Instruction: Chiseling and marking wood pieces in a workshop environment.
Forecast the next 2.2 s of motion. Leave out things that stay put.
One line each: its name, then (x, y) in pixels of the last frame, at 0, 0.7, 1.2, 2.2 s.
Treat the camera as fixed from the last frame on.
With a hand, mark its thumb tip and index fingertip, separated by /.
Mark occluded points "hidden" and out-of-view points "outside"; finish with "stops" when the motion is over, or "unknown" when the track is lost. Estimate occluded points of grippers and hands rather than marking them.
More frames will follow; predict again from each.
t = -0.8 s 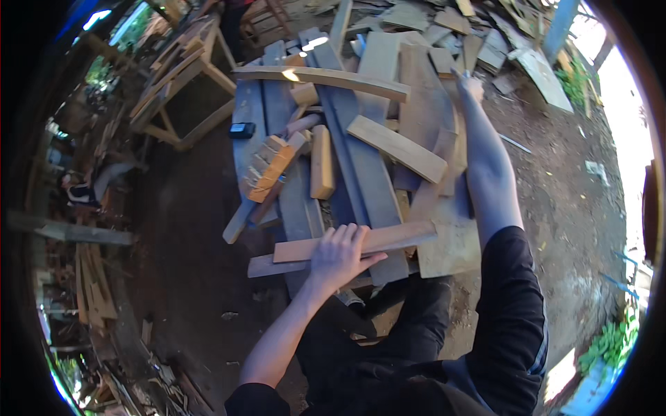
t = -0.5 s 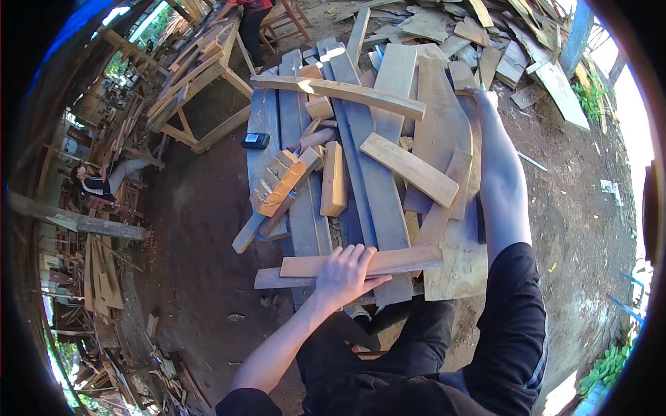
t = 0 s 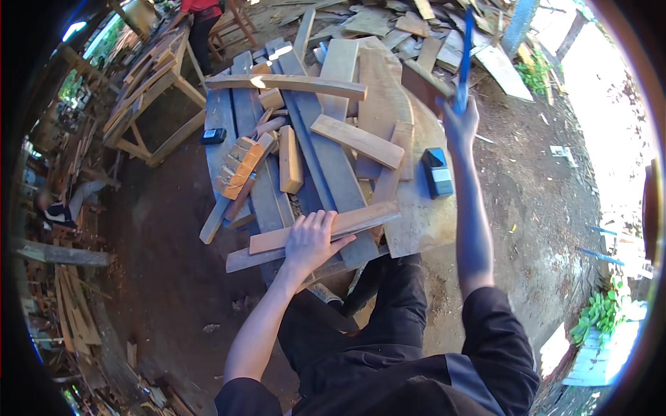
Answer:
try square with blue metal blade and wooden stock: (462, 78) (454, 210) (460, 209) (446, 212)
stacked pair of wooden slats: (318, 234) (331, 225) (372, 215) (353, 221)
left hand: (353, 239)/(332, 217) (365, 227)/(346, 204) (412, 225)/(389, 199) (390, 226)/(369, 201)
right hand: (439, 101)/(452, 101) (419, 238)/(430, 230) (422, 232)/(434, 230) (410, 237)/(422, 235)

